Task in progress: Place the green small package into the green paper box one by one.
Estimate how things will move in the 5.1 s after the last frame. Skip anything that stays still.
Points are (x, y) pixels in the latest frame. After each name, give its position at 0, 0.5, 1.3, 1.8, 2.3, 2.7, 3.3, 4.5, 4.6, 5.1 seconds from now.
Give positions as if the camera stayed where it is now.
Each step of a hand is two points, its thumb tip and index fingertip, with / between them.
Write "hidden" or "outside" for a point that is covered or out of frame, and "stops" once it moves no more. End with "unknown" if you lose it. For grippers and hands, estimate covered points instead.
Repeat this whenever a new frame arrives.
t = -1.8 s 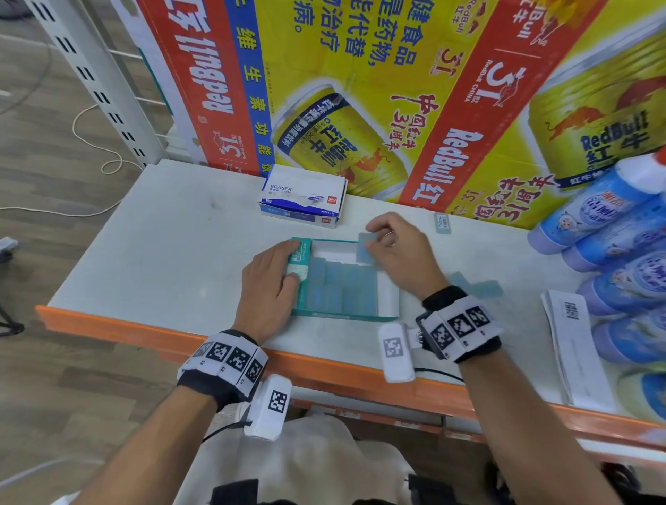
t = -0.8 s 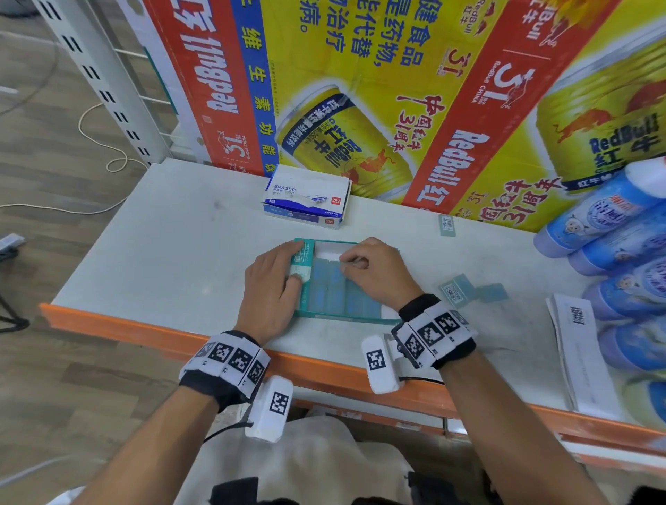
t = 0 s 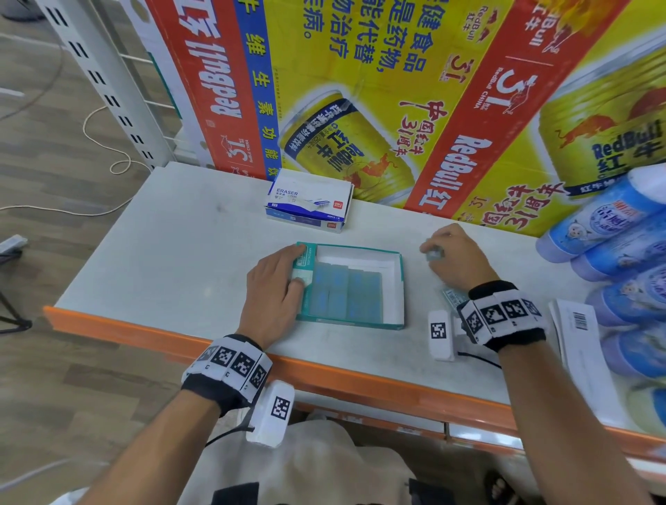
small green package: (434, 254) (421, 239) (357, 282) (358, 282) hidden hidden hidden hidden hidden hidden
small green package: (453, 297) (453, 297) (453, 297) (453, 297) (451, 294) (425, 279) (377, 268) hidden hidden hidden
small green package: (466, 290) (466, 290) (466, 290) (466, 290) (466, 290) (466, 290) (466, 290) hidden hidden (443, 280)
right hand: (439, 259)/(423, 248) (424, 236)/(407, 231) (361, 292)/(351, 287) (371, 279)/(362, 275) (445, 304)/(451, 288) (424, 285)/(418, 273) (390, 256)/(382, 253) (444, 265)/(439, 256) (457, 277)/(456, 264) (442, 280)/(444, 273)

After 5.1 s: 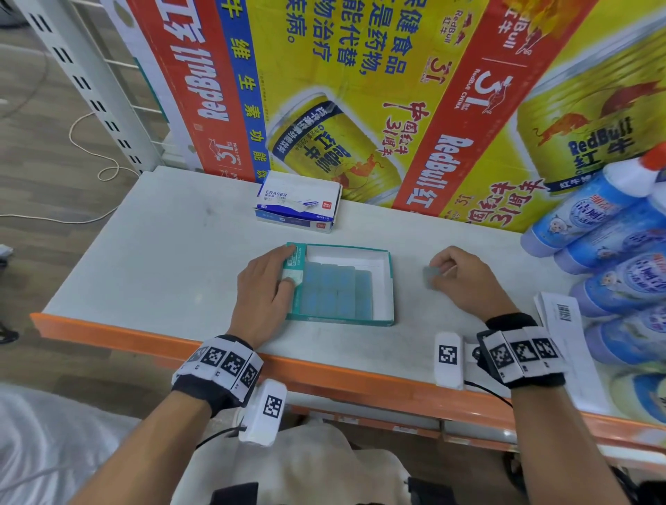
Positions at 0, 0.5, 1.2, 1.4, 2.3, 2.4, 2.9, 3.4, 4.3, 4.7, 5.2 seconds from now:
green paper box: (339, 284) (339, 284) (339, 284) (339, 284) (339, 284) (339, 284) (339, 284) (339, 284) (339, 284) (355, 279) (390, 246)
small green package: (431, 276) (376, 282) (365, 290) (366, 304) hidden hidden hidden hidden hidden hidden hidden
small green package: (480, 291) (480, 291) (480, 291) (480, 291) (470, 281) (465, 281) (411, 259) (367, 272) (363, 278) hidden hidden
left hand: (285, 279)/(292, 249) (285, 278)/(292, 248) (286, 279)/(293, 249) (285, 278)/(293, 249) (285, 279)/(292, 249) (285, 279)/(292, 249) (285, 279)/(292, 249) (285, 279)/(292, 249) (286, 280)/(288, 245) (303, 268)/(302, 255) (345, 254)/(338, 247)
right hand: (430, 276)/(432, 270) (382, 271)/(380, 268) (367, 294)/(367, 293) (375, 285)/(371, 281) (455, 291)/(471, 278) (453, 289)/(464, 277) (417, 259)/(420, 244) (375, 262)/(367, 257) (389, 261)/(385, 256) (406, 284)/(412, 297) (445, 253)/(443, 262)

